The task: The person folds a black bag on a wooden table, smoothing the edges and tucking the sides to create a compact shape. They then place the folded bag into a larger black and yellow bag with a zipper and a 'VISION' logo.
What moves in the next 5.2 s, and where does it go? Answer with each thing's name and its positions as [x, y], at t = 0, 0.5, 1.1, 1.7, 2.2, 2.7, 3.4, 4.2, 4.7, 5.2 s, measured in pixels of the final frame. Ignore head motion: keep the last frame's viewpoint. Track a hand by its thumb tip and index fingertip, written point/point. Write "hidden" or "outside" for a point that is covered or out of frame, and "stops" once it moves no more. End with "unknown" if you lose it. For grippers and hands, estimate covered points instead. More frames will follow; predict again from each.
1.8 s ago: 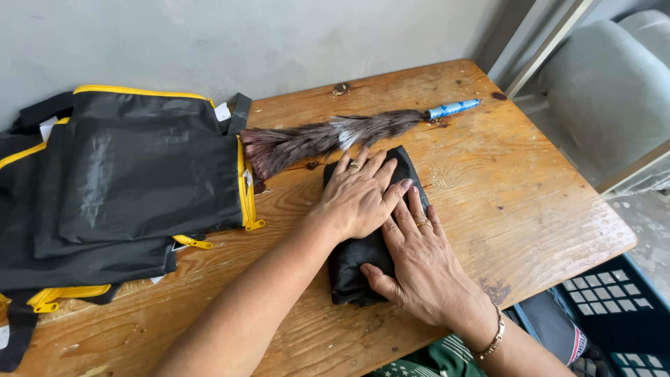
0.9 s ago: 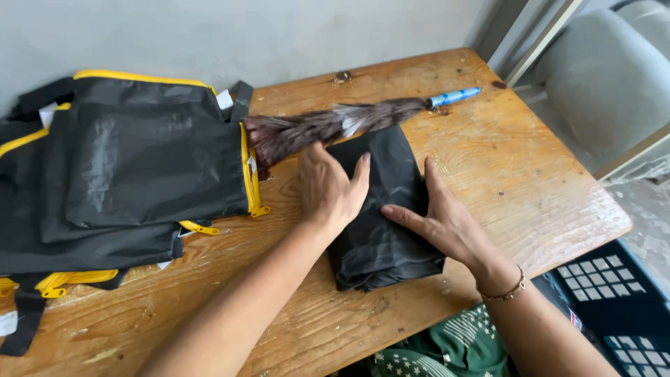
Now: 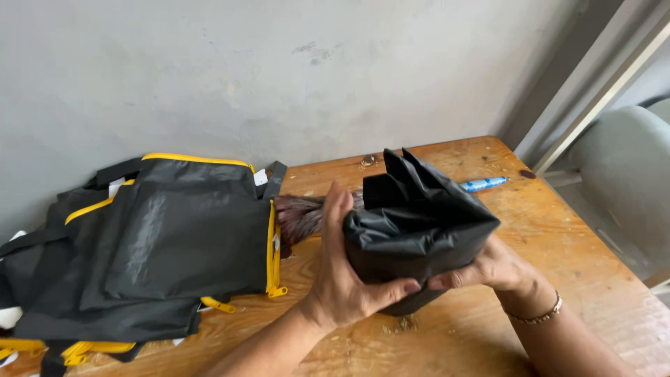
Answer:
folded black bag: [417, 232] [440, 245] [433, 254] [389, 319] [396, 308] [414, 297] [402, 291] [397, 263] [398, 262] [410, 277]
left hand: [410, 291]/[343, 199] [414, 310]/[376, 237] [400, 309]/[393, 231] [401, 332]/[378, 303] [385, 282]/[362, 271] [399, 282]/[386, 265] [390, 266]/[359, 260] [390, 262]/[368, 255] [388, 268]/[372, 259] [399, 288]/[362, 269]
right hand: [435, 288]/[419, 254] [512, 303]/[479, 262] [570, 319]/[503, 258] [441, 336]/[403, 249] [405, 276]/[401, 238] [426, 259]/[420, 226] [397, 274]/[390, 224] [423, 327]/[410, 282] [441, 334]/[435, 305] [419, 280]/[421, 262]

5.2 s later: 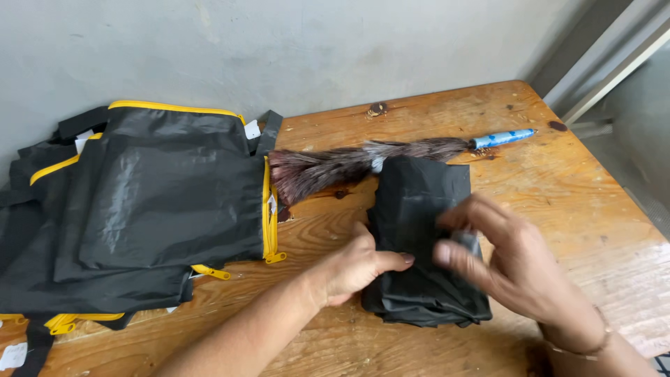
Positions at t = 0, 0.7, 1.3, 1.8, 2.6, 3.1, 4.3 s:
folded black bag: [424, 243] [420, 259] [424, 260] [417, 263] [424, 251] [414, 257] [413, 271]
left hand: [414, 256]/[370, 231] [463, 307]/[426, 211] [463, 334]/[407, 209] [465, 322]/[433, 213] [468, 334]/[410, 219] [469, 332]/[418, 218] [466, 315]/[405, 209]
right hand: [439, 252]/[441, 231] [401, 283]/[405, 209] [406, 275]/[405, 203] [398, 264]/[415, 191] [450, 206]/[472, 174] [391, 233]/[404, 181] [449, 211]/[462, 165]

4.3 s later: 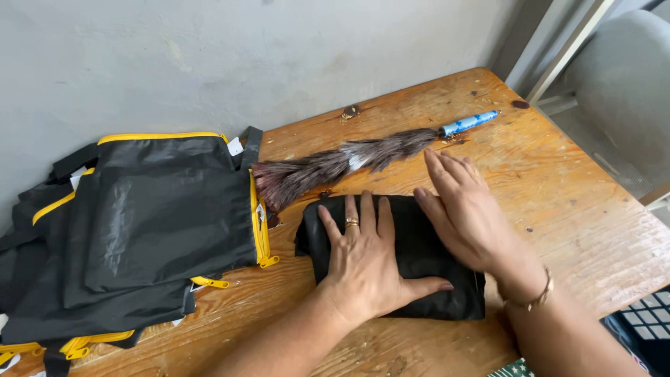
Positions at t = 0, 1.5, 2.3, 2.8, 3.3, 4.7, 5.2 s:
folded black bag: [396, 254] [384, 246] [382, 242] [390, 241] [387, 242] [444, 220] [454, 222]
black VISION pouch with yellow zipper: [173, 225] [173, 225] [173, 225] [173, 225] [172, 222] [335, 186] [341, 185]
left hand: [449, 288]/[381, 199] [420, 289]/[366, 198] [415, 280]/[348, 204] [289, 229]/[289, 245] [252, 225]/[219, 221] [361, 293]/[352, 303] [318, 243]/[328, 221]
right hand: [418, 194]/[425, 150] [365, 246]/[367, 194] [368, 239]/[370, 190] [377, 233]/[375, 188] [379, 232]/[376, 188] [447, 199]/[450, 171] [443, 190]/[440, 173]

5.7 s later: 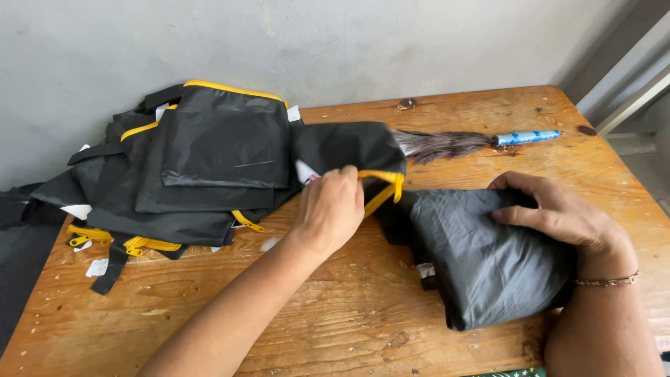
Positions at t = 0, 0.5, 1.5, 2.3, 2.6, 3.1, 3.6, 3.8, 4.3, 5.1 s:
folded black bag: [487, 251] [480, 262] [480, 245] [456, 243] [463, 253] [472, 264] [480, 276] [471, 286] [462, 289] [472, 295]
black VISION pouch with yellow zipper: [348, 165] [283, 182] stops
left hand: [356, 180]/[350, 190] [400, 221]/[378, 257] [453, 272]/[436, 221] [394, 307]/[410, 215] [418, 332]/[439, 263] [412, 319]/[430, 221] [433, 349]/[415, 187] [427, 342]/[428, 195] [418, 342]/[435, 209] [449, 347]/[463, 262]
right hand: [496, 217]/[490, 200] [476, 225]/[471, 209] [475, 251]/[479, 202] [461, 293]/[483, 250] [455, 313]/[487, 256] [446, 311]/[497, 265] [544, 256]/[491, 268] [495, 334]/[522, 256] [504, 342]/[516, 273] outside

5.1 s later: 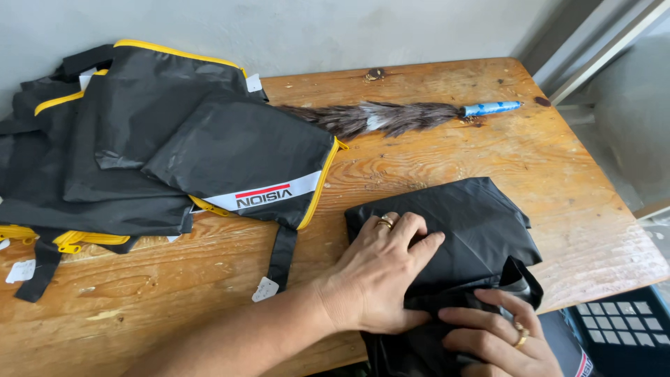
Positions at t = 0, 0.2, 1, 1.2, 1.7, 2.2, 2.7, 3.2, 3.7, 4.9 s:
folded black bag: [448, 267] [444, 261] [449, 236] [449, 236] [442, 224] [432, 220] [441, 216] [437, 205] [438, 204] [453, 209]
left hand: [427, 319]/[439, 235] [405, 281]/[429, 218] [382, 228]/[434, 212] [415, 257]/[434, 219] [407, 285]/[424, 243] [391, 274]/[415, 245] [407, 247]/[396, 236] [405, 242]/[394, 230] [408, 261]/[391, 236] [410, 246]/[421, 175]
right hand: [466, 352]/[454, 357] [440, 339]/[419, 328] [461, 341]/[463, 324] [471, 359]/[448, 339] [482, 312]/[478, 315] [488, 287]/[495, 299] [434, 339]/[469, 277] [445, 300]/[427, 265] [451, 300]/[428, 254] [427, 290]/[435, 279]

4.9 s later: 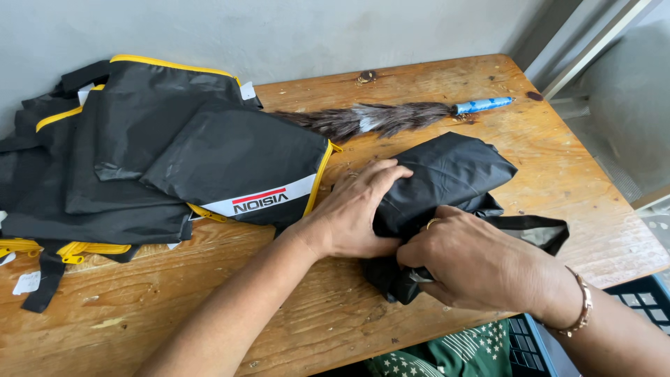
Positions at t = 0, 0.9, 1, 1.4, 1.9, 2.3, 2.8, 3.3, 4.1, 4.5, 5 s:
folded black bag: [445, 207] [424, 225] [423, 225] [424, 218] [418, 215] [419, 213] [426, 215] [424, 211] [421, 220] [412, 224] [401, 218]
left hand: [404, 245]/[412, 175] [382, 208]/[400, 175] [381, 206]/[398, 174] [389, 203]/[394, 166] [387, 199]/[393, 163] [392, 206]/[399, 167] [396, 228]/[410, 183] [382, 239]/[408, 199] [399, 225]/[400, 227] [400, 228]/[400, 237] [431, 292]/[442, 289]
right hand: [422, 289]/[429, 278] [398, 220]/[393, 220] [408, 226]/[382, 215] [411, 241]/[437, 241] [401, 231]/[402, 231] [384, 233]/[394, 233] [380, 244]/[397, 228] [395, 252]/[414, 245] [449, 257]/[459, 264] [430, 253]/[439, 189] [426, 259]/[427, 196]

